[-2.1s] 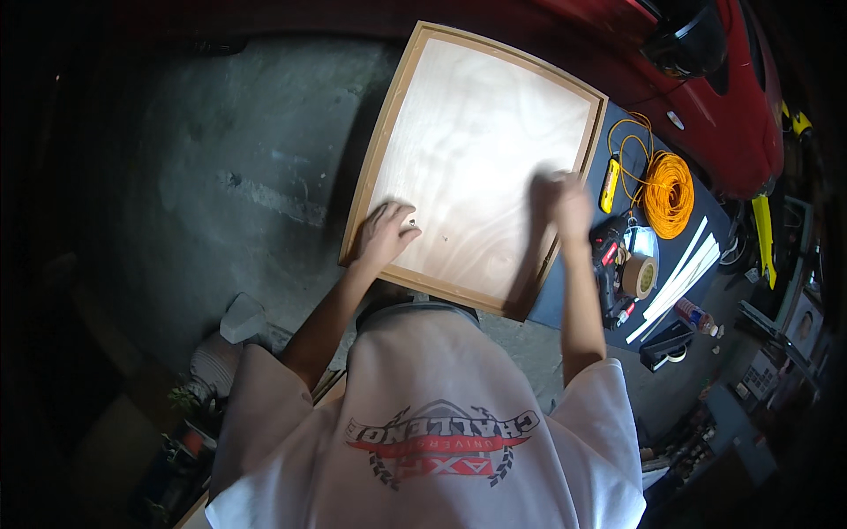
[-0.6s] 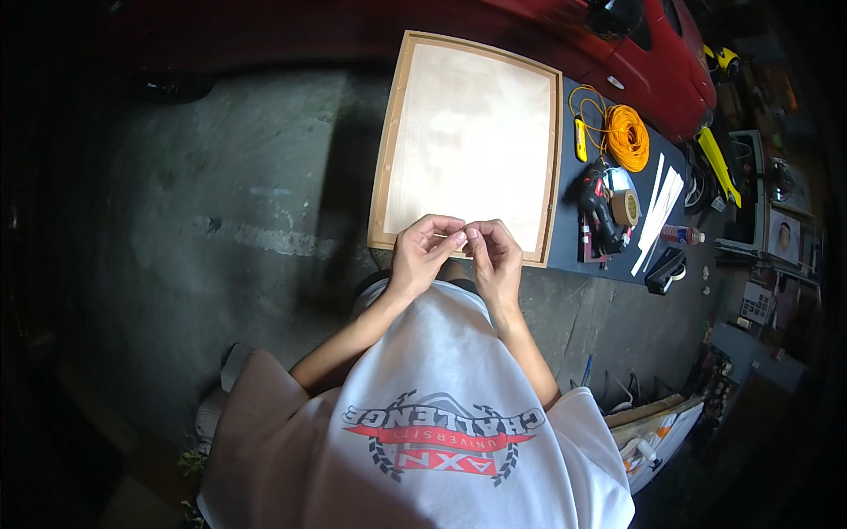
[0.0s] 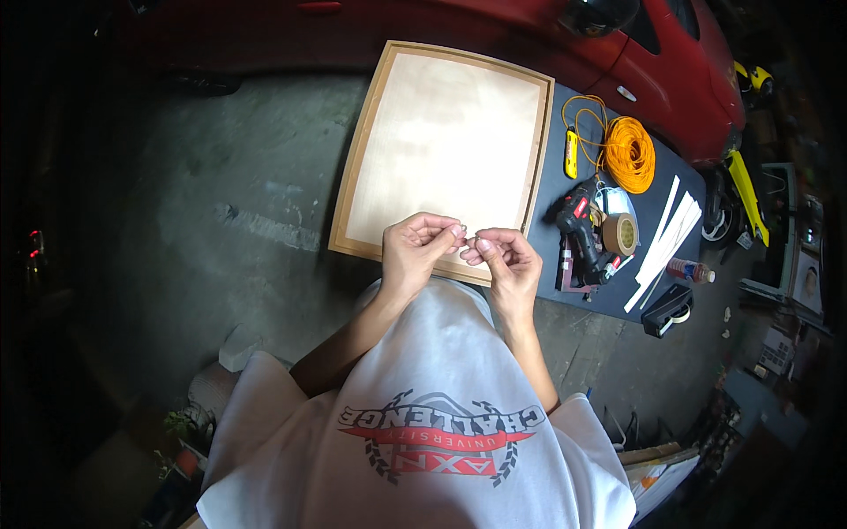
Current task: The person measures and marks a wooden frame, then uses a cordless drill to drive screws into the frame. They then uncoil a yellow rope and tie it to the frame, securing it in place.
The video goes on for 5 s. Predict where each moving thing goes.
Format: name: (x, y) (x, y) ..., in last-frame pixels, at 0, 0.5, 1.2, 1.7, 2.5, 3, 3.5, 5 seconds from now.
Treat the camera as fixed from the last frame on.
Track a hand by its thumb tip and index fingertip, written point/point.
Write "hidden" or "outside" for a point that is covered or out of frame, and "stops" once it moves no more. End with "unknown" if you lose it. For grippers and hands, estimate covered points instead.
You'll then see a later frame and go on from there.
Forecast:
black and red cordless drill: (578, 225) (578, 225) (608, 233) (458, 209) (435, 217) stops
small metal screw: (467, 239) (496, 264) (397, 212) (352, 189) stops
left hand: (455, 227)/(456, 223) (492, 263)/(491, 258) (363, 225)/(361, 225) (353, 191)/(342, 193) (356, 192)/(350, 202) (357, 194)/(354, 203) (356, 195)/(350, 202) (358, 193)/(344, 195)
right hand: (480, 240)/(478, 234) (501, 264)/(506, 243) (601, 251)/(618, 234) (453, 219)/(441, 221) (430, 224)/(419, 230) (430, 223)/(417, 230) (429, 224)/(418, 231) (428, 222)/(425, 232)

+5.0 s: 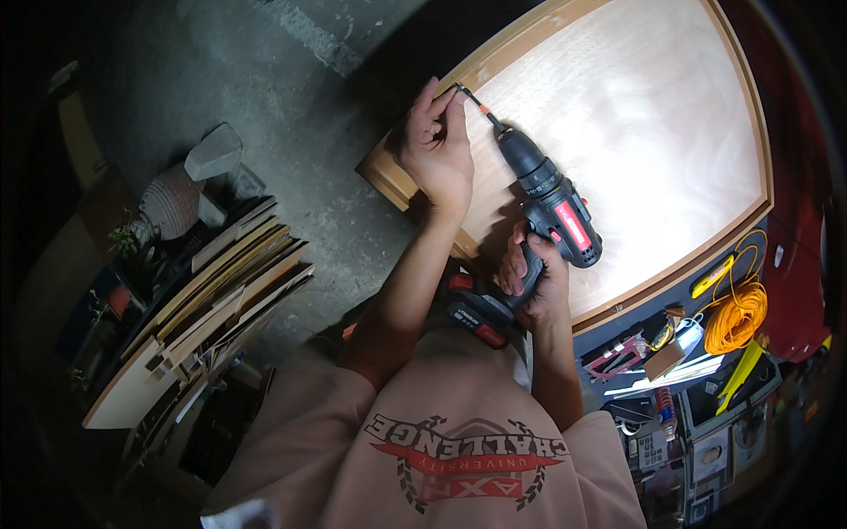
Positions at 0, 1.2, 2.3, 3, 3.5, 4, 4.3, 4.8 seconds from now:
black and red cordless drill: (551, 221) (550, 216) (551, 214) (640, 352) (651, 380) (660, 363) (657, 372) (657, 372)
coil of yellow-orange rope: (735, 317) (735, 317) (735, 317) (735, 317) (735, 317) (735, 317) (735, 317) (712, 269)
left hand: (460, 97)/(431, 80) (455, 99)/(431, 84) (455, 98)/(433, 83) (431, 71)/(418, 61) (423, 54)/(405, 48) (408, 97)/(406, 81) (525, 154)/(529, 140) (582, 264)/(585, 255)
right hand: (536, 233)/(520, 237) (533, 229)/(513, 226) (537, 223)/(509, 202) (614, 367)/(637, 361) (633, 381)/(652, 392) (646, 374)/(659, 373) (699, 332)/(714, 326) (720, 293)/(725, 301)

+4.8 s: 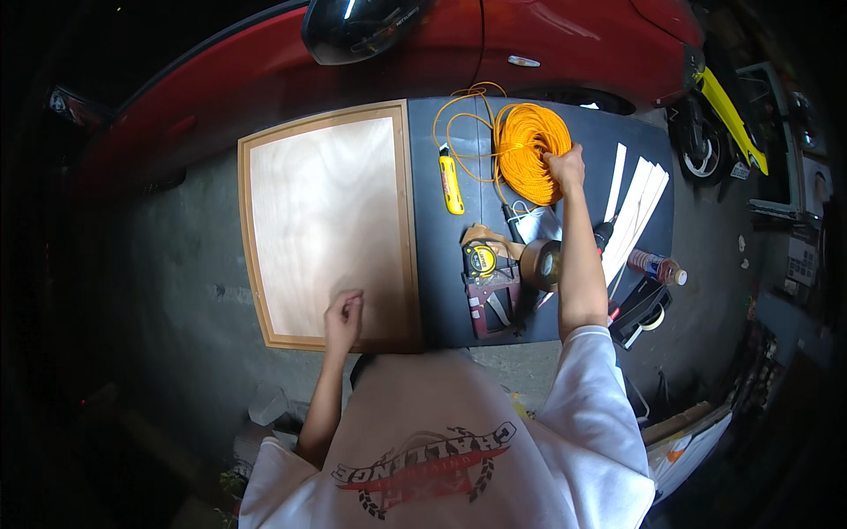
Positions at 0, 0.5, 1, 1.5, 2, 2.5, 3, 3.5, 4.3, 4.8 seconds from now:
coil of yellow-orange rope: (533, 151) (643, 141) (690, 288) (626, 329) (481, 289) (409, 307) (404, 323) (441, 336) (426, 258) (446, 280)
left hand: (358, 299)/(362, 293) (459, 223)/(467, 226) (519, 192)/(559, 198) (369, 286)/(411, 268) (350, 393)/(346, 386) (316, 389)/(307, 380) (258, 296)/(262, 297) (214, 270)/(218, 268) (235, 343)/(232, 335) (324, 340)/(318, 334)
right hand: (544, 153)/(571, 143) (652, 169)/(659, 158) (698, 349)/(716, 324) (610, 380)/(640, 349) (472, 335)/(496, 303) (402, 342)/(407, 320) (395, 356)/(400, 329) (428, 369)/(428, 337) (411, 309)/(401, 283) (431, 342)/(413, 316)

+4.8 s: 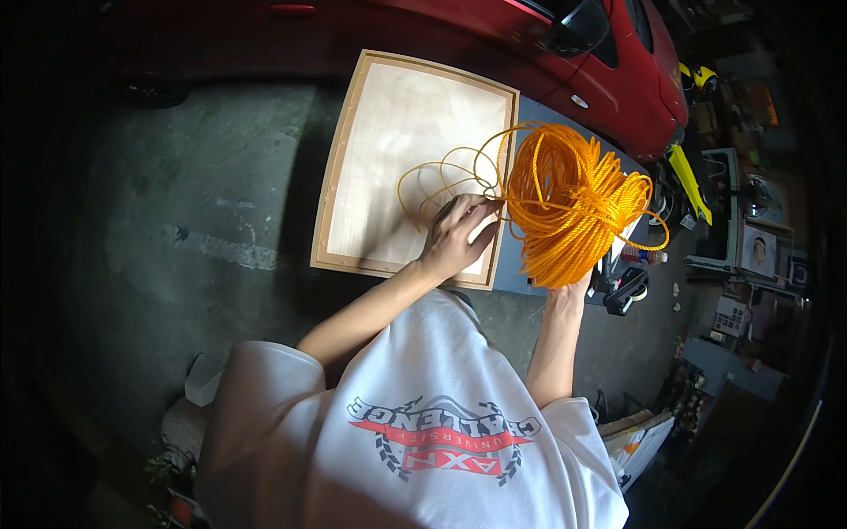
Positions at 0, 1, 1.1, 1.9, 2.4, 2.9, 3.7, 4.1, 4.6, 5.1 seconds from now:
coil of yellow-orange rope: (573, 202) (532, 220) (527, 221) (529, 248) (558, 226) (565, 222) (571, 178) (474, 128) (461, 133) (461, 133)
left hand: (488, 224)/(490, 214) (449, 260)/(450, 258) (459, 253)/(458, 249) (464, 300)/(464, 285) (534, 256)/(530, 250) (498, 145)/(498, 135) (183, 281)/(192, 274) (157, 286)/(175, 261) (387, 308)/(391, 303) (330, 201)/(333, 198)
right hand: (585, 230)/(570, 212) (550, 238)/(557, 219) (545, 239)/(551, 220) (552, 269)/(554, 246) (572, 240)/(569, 226) (575, 241)/(571, 232) (594, 187)/(590, 175) (487, 123)/(496, 111) (456, 196)/(436, 203) (704, 242)/(704, 227)

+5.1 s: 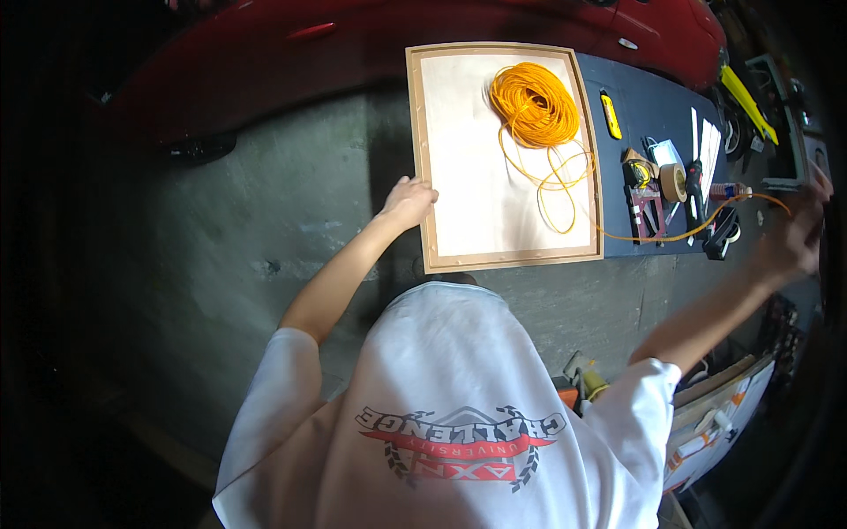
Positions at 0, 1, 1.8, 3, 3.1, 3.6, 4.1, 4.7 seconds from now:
left hand: (426, 206)/(428, 202) (434, 222)/(432, 221) (423, 209)/(427, 208) (429, 199)/(439, 184) (426, 192)/(436, 175) (420, 202)/(418, 197) (425, 209)/(422, 207) (422, 216)/(419, 210)
right hand: (789, 188)/(787, 172) (500, 256)/(499, 254) (429, 240)/(429, 238) (427, 220)/(427, 220) (427, 220)/(427, 221) (422, 222)/(423, 218) (423, 223)/(426, 221) (432, 220)/(431, 223)

